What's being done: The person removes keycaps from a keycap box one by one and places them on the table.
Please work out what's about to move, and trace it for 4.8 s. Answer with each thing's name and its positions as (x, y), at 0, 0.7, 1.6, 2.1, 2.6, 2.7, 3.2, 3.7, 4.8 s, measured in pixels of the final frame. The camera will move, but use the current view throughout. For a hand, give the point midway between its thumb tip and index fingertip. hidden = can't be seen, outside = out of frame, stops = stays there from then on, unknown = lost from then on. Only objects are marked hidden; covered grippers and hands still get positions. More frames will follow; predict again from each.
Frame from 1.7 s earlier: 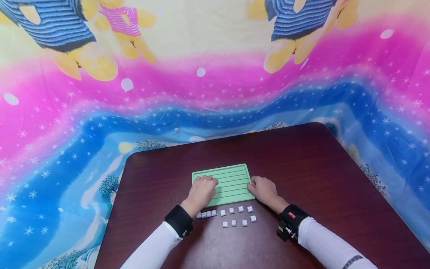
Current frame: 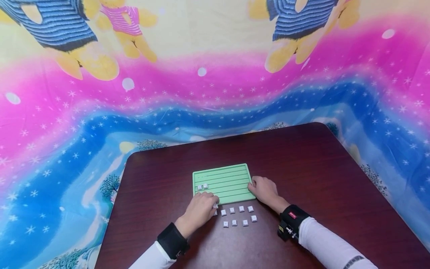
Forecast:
white keycap: (216, 206) (217, 216) (217, 225) stops
left hand: (217, 206) (221, 216) (220, 226) (220, 226) (223, 223) (223, 222) (222, 215) (219, 206) (207, 188)

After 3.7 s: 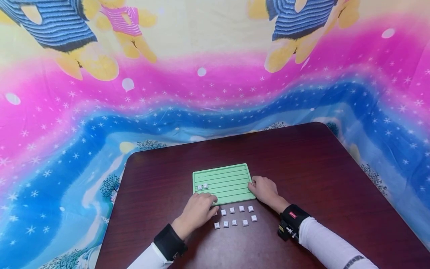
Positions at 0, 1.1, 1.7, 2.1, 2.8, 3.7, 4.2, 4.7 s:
left hand: (219, 206) (207, 188) (207, 184) (208, 185) (207, 185) (207, 183) (210, 186) (210, 189)

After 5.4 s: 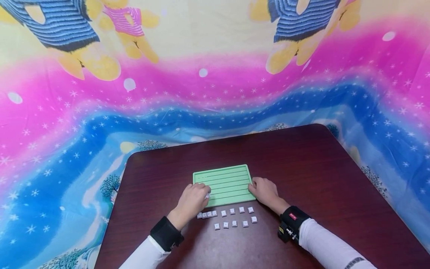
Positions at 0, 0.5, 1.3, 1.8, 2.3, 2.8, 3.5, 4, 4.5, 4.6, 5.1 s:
white keycap: (208, 197) (207, 201) (206, 213) (208, 221) (209, 226) stops
left hand: (209, 196) (209, 201) (207, 212) (210, 220) (210, 227) (209, 228) (211, 226) (212, 217) (211, 211) (210, 210) (208, 202)

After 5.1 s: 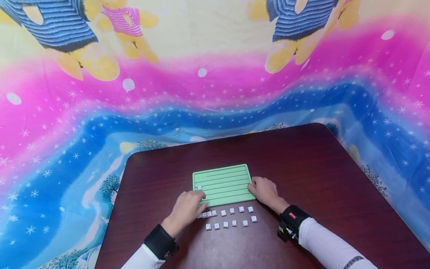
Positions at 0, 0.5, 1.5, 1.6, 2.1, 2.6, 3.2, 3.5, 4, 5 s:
left hand: (208, 202) (205, 197) (201, 189) (201, 188) (202, 186) (201, 188) (203, 188) (202, 187) (202, 186) (202, 190)

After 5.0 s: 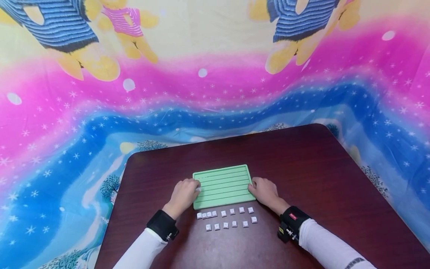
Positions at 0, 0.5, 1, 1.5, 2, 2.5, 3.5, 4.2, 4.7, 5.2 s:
white keycap: (199, 189) (198, 193) (198, 198) (198, 205) (197, 213) (198, 219) (200, 226) stops
left hand: (202, 190) (201, 195) (201, 199) (201, 206) (200, 215) (202, 220) (202, 228) (201, 228) (201, 226) (203, 221)

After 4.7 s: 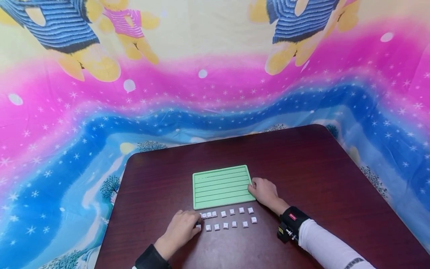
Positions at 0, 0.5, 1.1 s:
left hand: (201, 227) (203, 221) (206, 217)

